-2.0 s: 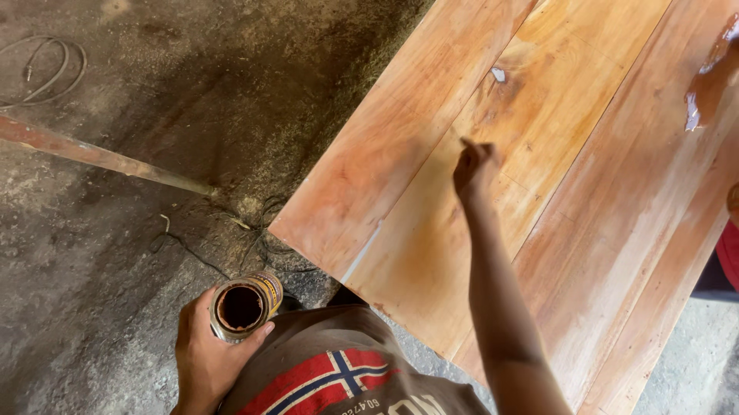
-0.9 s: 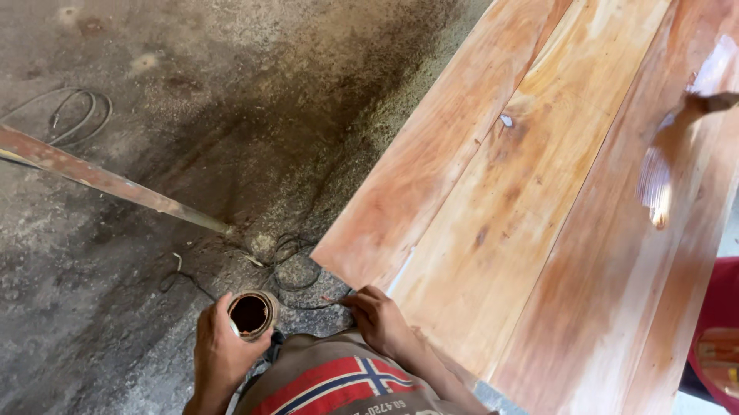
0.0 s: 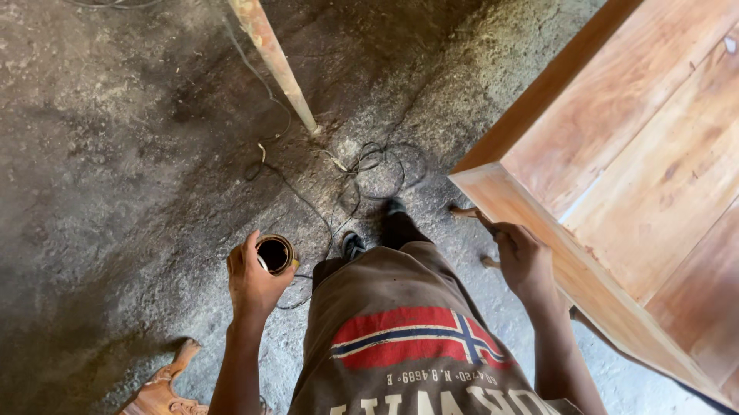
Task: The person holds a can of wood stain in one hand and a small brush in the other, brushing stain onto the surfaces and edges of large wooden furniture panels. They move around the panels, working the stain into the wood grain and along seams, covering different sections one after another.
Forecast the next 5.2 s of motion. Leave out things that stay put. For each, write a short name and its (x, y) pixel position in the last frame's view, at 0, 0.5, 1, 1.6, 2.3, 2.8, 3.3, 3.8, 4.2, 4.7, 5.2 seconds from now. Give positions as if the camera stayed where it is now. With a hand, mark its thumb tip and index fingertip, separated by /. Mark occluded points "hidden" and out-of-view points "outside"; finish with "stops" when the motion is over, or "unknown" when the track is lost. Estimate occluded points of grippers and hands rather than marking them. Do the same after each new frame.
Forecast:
small yellow can of wood stain: (276, 255) (282, 253) (312, 198) (427, 60) outside outside (651, 55) (628, 73) stops
small dark-handled brush: (482, 220) (410, 206) (387, 169) (536, 142) (538, 148) (555, 139) (501, 121) (508, 132) (504, 136) (509, 136) (513, 137)
round metal can lid: (261, 263) (268, 268) (292, 202) (410, 52) outside outside hidden hidden hidden hidden hidden
left hand: (295, 266)/(257, 229) (300, 258)/(253, 236) (322, 212)/(293, 170) (421, 83)/(435, 22) outside outside (637, 35)/(677, 75) (625, 68)/(648, 87) (625, 77)/(645, 87) stops
right hand: (501, 233)/(497, 225) (425, 210)/(418, 203) (403, 181)/(394, 170) (537, 157)/(539, 140) (535, 162)/(542, 149) (544, 143)/(555, 144) (491, 113)/(500, 126) (501, 117)/(507, 130) (497, 122)/(501, 134) (501, 123)/(505, 134) (508, 120)/(510, 132)

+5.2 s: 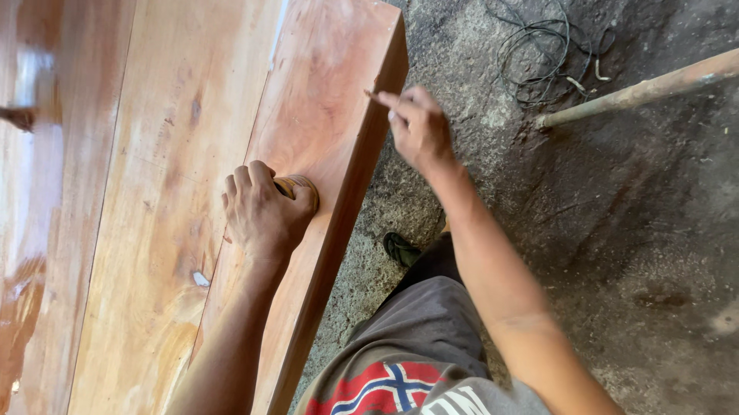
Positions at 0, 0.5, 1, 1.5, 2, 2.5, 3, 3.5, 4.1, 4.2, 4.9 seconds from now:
small dark-handled brush: (376, 98) (369, 156) (368, 146) (368, 144) (366, 150) (368, 137) (367, 142) (364, 163) (364, 146) (363, 153) (356, 154)
right hand: (390, 117)/(382, 104) (367, 164)/(364, 145) (384, 161)/(373, 141) (380, 162)/(370, 144) (378, 162)/(372, 148) (375, 147)/(373, 141) (379, 150)/(370, 142) (371, 166)/(366, 157) (368, 162)/(360, 142) (369, 163)/(359, 145) (365, 168)/(358, 153)

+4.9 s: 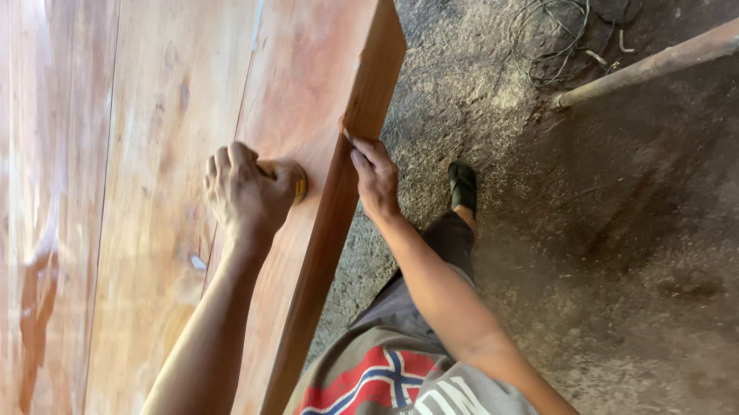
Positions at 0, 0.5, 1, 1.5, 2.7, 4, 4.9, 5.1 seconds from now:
small yellow can of wood stain: (286, 181) (270, 190) (254, 335) (249, 339) (257, 324) (251, 327) (252, 333) (239, 375)
small dark-handled brush: (349, 136) (517, 188) (472, 208) (394, 229) (372, 213) (337, 209) (329, 251) (306, 285)
round metal can lid: hidden hidden (238, 356) (237, 352) (246, 333) (246, 337) (246, 344) (230, 395)
left hand: (276, 169)/(255, 162) (278, 219)/(241, 176) (269, 347)/(215, 337) (263, 350)/(219, 330) (265, 327)/(229, 316) (265, 329)/(230, 320) (272, 346)/(223, 328) (261, 382)/(204, 380)
right hand: (359, 150)/(351, 136) (518, 196)/(513, 189) (478, 216)/(474, 212) (395, 240)/(391, 227) (382, 227)/(374, 214) (352, 208)/(344, 199) (345, 250)/(335, 244) (324, 291)/(311, 279)

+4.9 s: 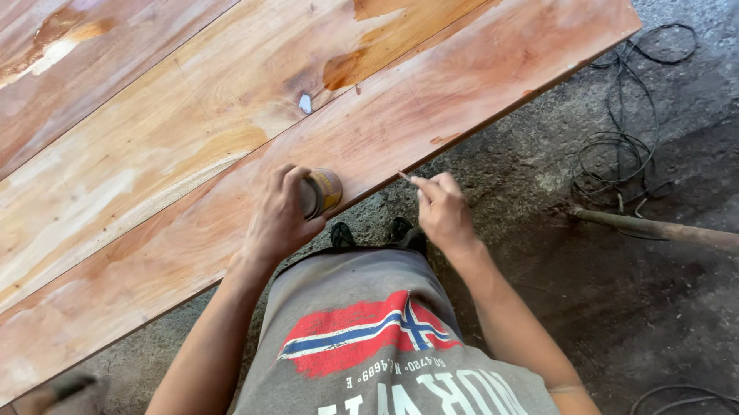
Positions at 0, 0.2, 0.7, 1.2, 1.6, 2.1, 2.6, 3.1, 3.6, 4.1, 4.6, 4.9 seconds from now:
small yellow can of wood stain: (319, 191) (283, 216) (259, 248) (240, 268) (215, 283) (146, 305) (119, 321) (114, 327) (111, 334) (120, 336) (139, 311) (149, 305)
small dark-handled brush: (409, 180) (374, 190) (414, 154) (409, 164) (365, 203) (305, 232) (298, 242) (232, 277) (231, 283) (229, 278) (243, 277) (240, 275)
round metal can lid: (307, 197) (265, 226) (239, 260) (219, 281) (193, 297) (124, 318) (100, 333) (97, 338) (95, 345) (107, 346) (136, 320) (148, 308)
left hand: (322, 215)/(304, 169) (293, 235)/(256, 198) (272, 260)/(224, 237) (254, 276)/(202, 261) (230, 292)/(181, 279) (158, 314)/(112, 299) (131, 331)/(88, 315) (129, 336)/(83, 321) (126, 343)/(80, 327) (138, 346)/(92, 328) (165, 321)/(113, 307) (175, 311)/(127, 294)
right hand: (422, 188)/(417, 178) (385, 206)/(382, 190) (420, 168)/(419, 157) (407, 184)/(397, 171) (379, 212)/(374, 198) (316, 242)/(309, 230) (300, 254)/(292, 240) (245, 290)/(235, 278) (242, 293)/(232, 280) (238, 290)/(230, 278) (253, 288)/(245, 276) (250, 287)/(244, 275)

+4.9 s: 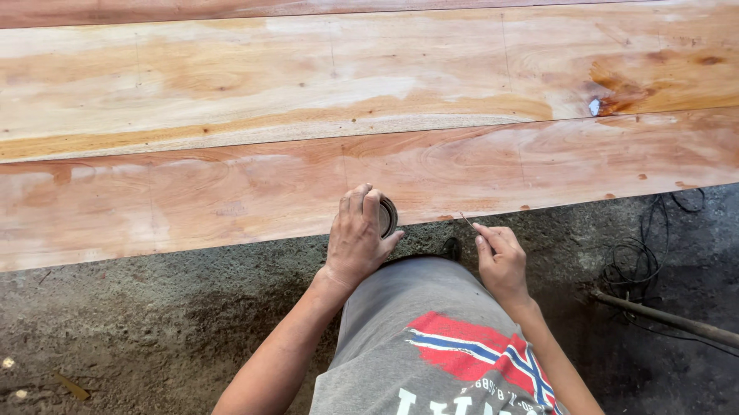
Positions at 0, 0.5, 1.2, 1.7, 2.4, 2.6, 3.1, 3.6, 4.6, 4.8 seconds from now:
small yellow can of wood stain: (382, 214) (376, 214) (411, 213) (410, 213) (360, 207) (293, 217) (204, 214) (102, 210) (29, 245) (48, 252)
small dark-handled brush: (470, 224) (454, 227) (412, 216) (442, 214) (524, 274) (525, 303) (482, 310) (377, 298) (185, 259) (179, 265)
round metal can lid: (380, 217) (337, 232) hidden hidden hidden hidden (167, 234) (57, 231) hidden hidden
left hand: (401, 231)/(376, 193) (343, 235)/(346, 210) (422, 239)/(397, 192) (425, 241)/(393, 194) (389, 230)/(348, 188) (327, 231)/(275, 202) (223, 234)/(178, 200) (122, 233)/(76, 195) (52, 262)/(18, 213) (67, 251)/(53, 218)
right hand: (480, 238)/(476, 225) (472, 237)/(466, 225) (418, 226)/(414, 220) (467, 220)/(464, 213) (525, 286)/(523, 278) (523, 311)/(524, 305) (477, 314)/(479, 309) (375, 308)/(374, 300) (192, 275)/(189, 261) (186, 281)/(183, 266)

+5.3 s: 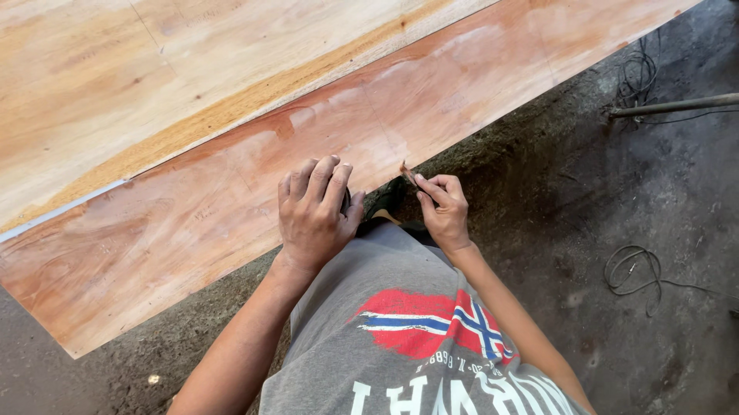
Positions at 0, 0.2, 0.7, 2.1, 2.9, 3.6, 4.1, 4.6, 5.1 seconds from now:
small yellow can of wood stain: (344, 201) (345, 200) (344, 198) (343, 199) (275, 206) (216, 232) (217, 232) (220, 234) (211, 236)
small dark-handled brush: (411, 178) (416, 179) (409, 179) (411, 172) (429, 174) (381, 108) (379, 100) (387, 136) (394, 162)
left hand: (359, 192)/(346, 164) (359, 193)/(346, 165) (357, 193)/(346, 166) (358, 193)/(345, 168) (290, 221)/(252, 179) (235, 227)/(205, 210) (233, 227)/(205, 211) (237, 225)/(206, 209) (233, 241)/(175, 211)
right hand: (420, 194)/(418, 176) (428, 193)/(422, 179) (418, 187)/(409, 173) (412, 181)/(404, 170) (436, 178)/(431, 167) (379, 102)/(373, 91) (374, 89)/(363, 80) (390, 137)/(385, 126) (406, 167)/(400, 157)

